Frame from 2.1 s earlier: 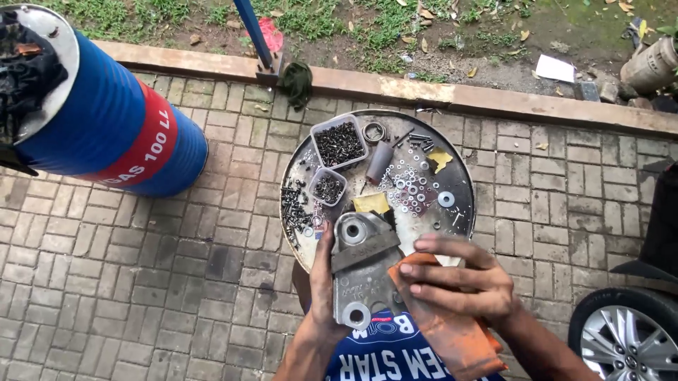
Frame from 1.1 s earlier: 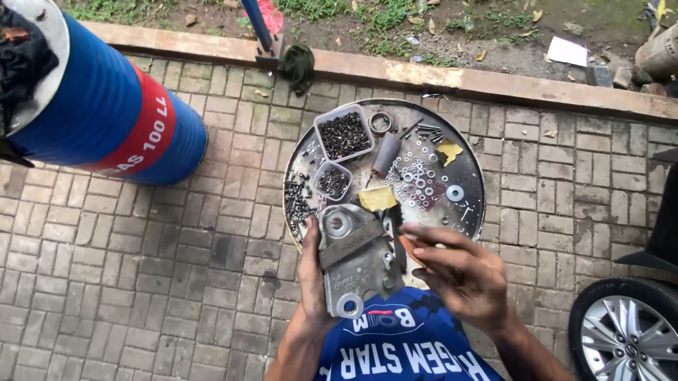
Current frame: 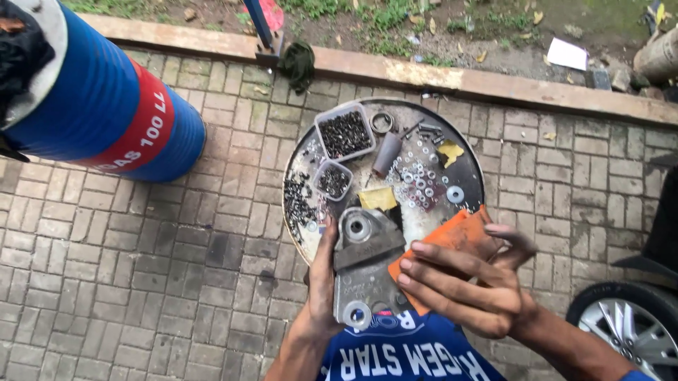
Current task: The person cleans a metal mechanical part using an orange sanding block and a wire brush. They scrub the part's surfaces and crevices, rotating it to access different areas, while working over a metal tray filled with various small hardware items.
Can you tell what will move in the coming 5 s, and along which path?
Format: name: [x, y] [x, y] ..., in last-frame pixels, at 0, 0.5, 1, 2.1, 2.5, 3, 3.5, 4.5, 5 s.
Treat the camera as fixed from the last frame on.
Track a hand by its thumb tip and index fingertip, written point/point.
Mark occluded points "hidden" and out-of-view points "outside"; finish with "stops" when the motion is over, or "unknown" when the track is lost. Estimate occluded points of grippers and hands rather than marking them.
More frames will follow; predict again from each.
grey metal engine mount: [367, 265] [367, 268] [366, 268] [347, 249] [338, 258] [335, 258] [320, 271] [320, 255] [331, 254]
orange sanding block: [443, 254] [446, 244] [445, 249] [428, 260] [409, 279] [416, 263] [406, 265] [406, 279] [443, 226]
left hand: [325, 228]/[373, 215] [328, 229]/[376, 222] [331, 224]/[374, 224] [295, 245]/[334, 210] [302, 275]/[323, 217] [295, 275]/[319, 214] [284, 313]/[320, 224] [266, 288]/[292, 223] [283, 273]/[298, 222]
right hand: [407, 281]/[394, 287] [413, 262]/[404, 272] [412, 278]/[404, 281] [404, 279]/[398, 275] [391, 303]/[377, 303] [389, 287]/[379, 285] [375, 289]/[371, 288] [394, 317]/[371, 309] [416, 243]/[400, 251]

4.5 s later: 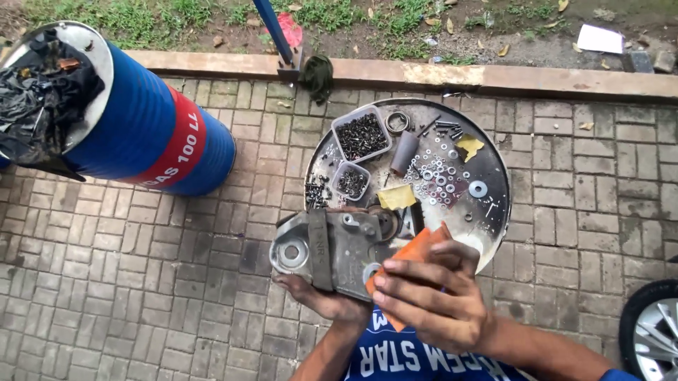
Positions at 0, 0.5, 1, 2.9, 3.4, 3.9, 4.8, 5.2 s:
grey metal engine mount: [331, 252] [340, 251] [348, 254] [380, 264] [395, 280] [402, 293] [405, 287] [404, 295]
orange sanding block: [409, 270] [442, 217] [431, 232] [438, 211] [446, 202] [449, 231] [440, 238] [448, 236]
left hand: [281, 283]/[303, 223] [294, 268]/[308, 222] [306, 268]/[322, 226] [338, 264]/[383, 228] [350, 255]/[410, 241] [445, 332]/[426, 240] [430, 310]/[425, 241] [369, 306]/[435, 272]
right hand: [398, 308]/[375, 299] [418, 234]/[400, 242] [388, 255]/[385, 263] [449, 232]/[428, 224] [420, 240]/[418, 238] [417, 273]/[418, 269] [421, 284]/[416, 279] [421, 287]/[422, 282]

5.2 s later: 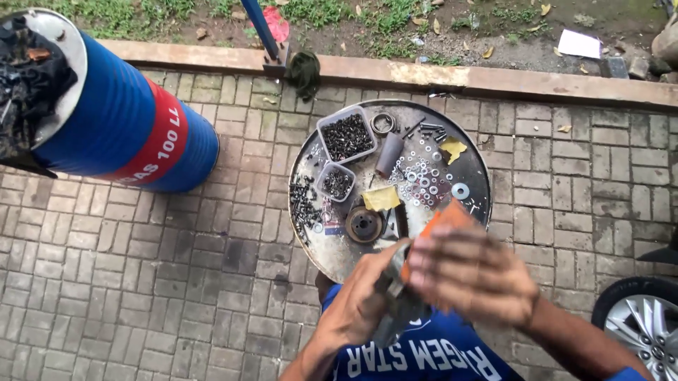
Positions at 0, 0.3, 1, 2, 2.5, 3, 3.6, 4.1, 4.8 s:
grey metal engine mount: [396, 296] [398, 292] [390, 250] [340, 240] [358, 214] [341, 229] [325, 242] stops
orange sanding block: [440, 235] [445, 222] [425, 251] [388, 276] [408, 245] [419, 253] [383, 234] [397, 230] [391, 227]
left hand: [362, 309]/[426, 271] [366, 293]/[416, 236] [365, 227]/[398, 214] [310, 247]/[332, 195] [324, 241]/[327, 197] [287, 227]/[332, 182] [288, 267]/[310, 201] [283, 267]/[312, 202] [284, 261]/[309, 201]
right hand: [412, 286]/[414, 281] [414, 268]/[405, 271] [412, 287]/[405, 281] [394, 305]/[378, 277] [401, 231]/[408, 212] [420, 234]/[421, 217] [373, 253]/[368, 242] [376, 255]/[373, 252] [386, 249]/[370, 248]

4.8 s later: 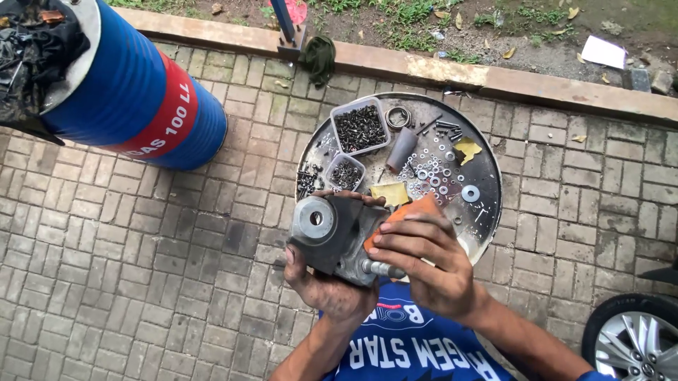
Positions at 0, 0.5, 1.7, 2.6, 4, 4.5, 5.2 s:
grey metal engine mount: [339, 238] [344, 239] [340, 231] [341, 235] [350, 230] [354, 230] [356, 229]
orange sanding block: [403, 224] [413, 216] [428, 211] [414, 215] [435, 210] [427, 218] [425, 209]
left hand: [293, 253]/[323, 192] [300, 243]/[331, 190] [271, 226]/[333, 189] [290, 235]/[328, 185] [304, 216]/[338, 198] [302, 206]/[357, 193] [310, 206]/[353, 192]
right hand: [395, 247]/[379, 244] [384, 256]/[373, 250] [409, 242]/[383, 240] [386, 244]/[371, 240] [391, 239]/[381, 235] [407, 235]/[381, 230] [405, 233]/[379, 229]

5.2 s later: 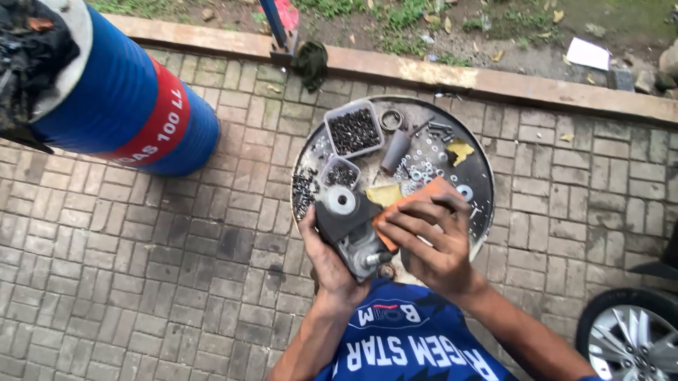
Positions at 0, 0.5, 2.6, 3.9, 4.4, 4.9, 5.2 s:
grey metal engine mount: [352, 231] [359, 240] [380, 256] [316, 211] [319, 201] stops
orange sanding block: [420, 210] [421, 211] hidden [347, 168] [327, 184] [331, 195] [332, 191]
left hand: [306, 209]/[348, 195] [316, 214]/[358, 205] [345, 210]/[395, 210] [270, 194]/[314, 175] [275, 181]/[323, 165] [277, 181]/[325, 166] [281, 183]/[327, 170]
right hand: [400, 233]/[375, 230] [419, 226]/[404, 221] [439, 173]/[420, 172] [372, 228]/[365, 223] [342, 254]/[337, 253] [342, 261]/[338, 255] [340, 255]/[335, 253]

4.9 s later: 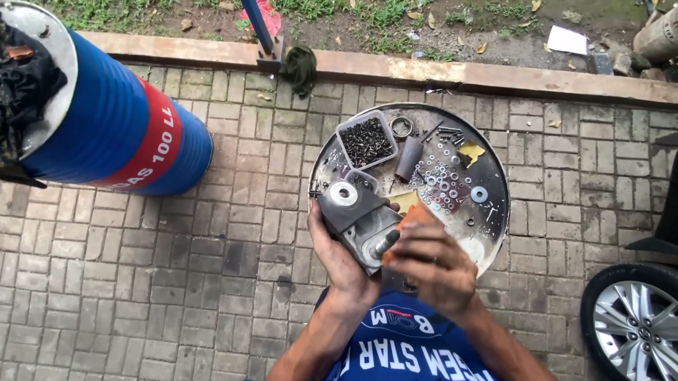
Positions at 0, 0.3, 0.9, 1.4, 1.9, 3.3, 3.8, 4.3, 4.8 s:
grey metal engine mount: [358, 220] [359, 217] [345, 222] [308, 232] [316, 250] [404, 276] [390, 284] [383, 278] [389, 283]
orange sanding block: [413, 228] [416, 224] [393, 254] [435, 232] [424, 183] stops
dark wire brush: hidden hidden [424, 233] [424, 233] [419, 219] [603, 331] outside outside outside
left hand: [314, 203]/[358, 182] [315, 204]/[357, 185] [300, 227]/[323, 193] [265, 224]/[289, 201] [279, 241]/[306, 221] [363, 285]/[386, 231] [346, 297]/[364, 242] [335, 286]/[356, 240] [336, 281]/[372, 238]
right hand: [388, 276]/[385, 271] [387, 270]/[382, 269] [383, 275]/[372, 276] [434, 207]/[444, 199] [410, 230]/[438, 222] [475, 297]/[460, 283] [471, 313]/[491, 279] [464, 296]/[482, 265] [474, 262]/[481, 236]

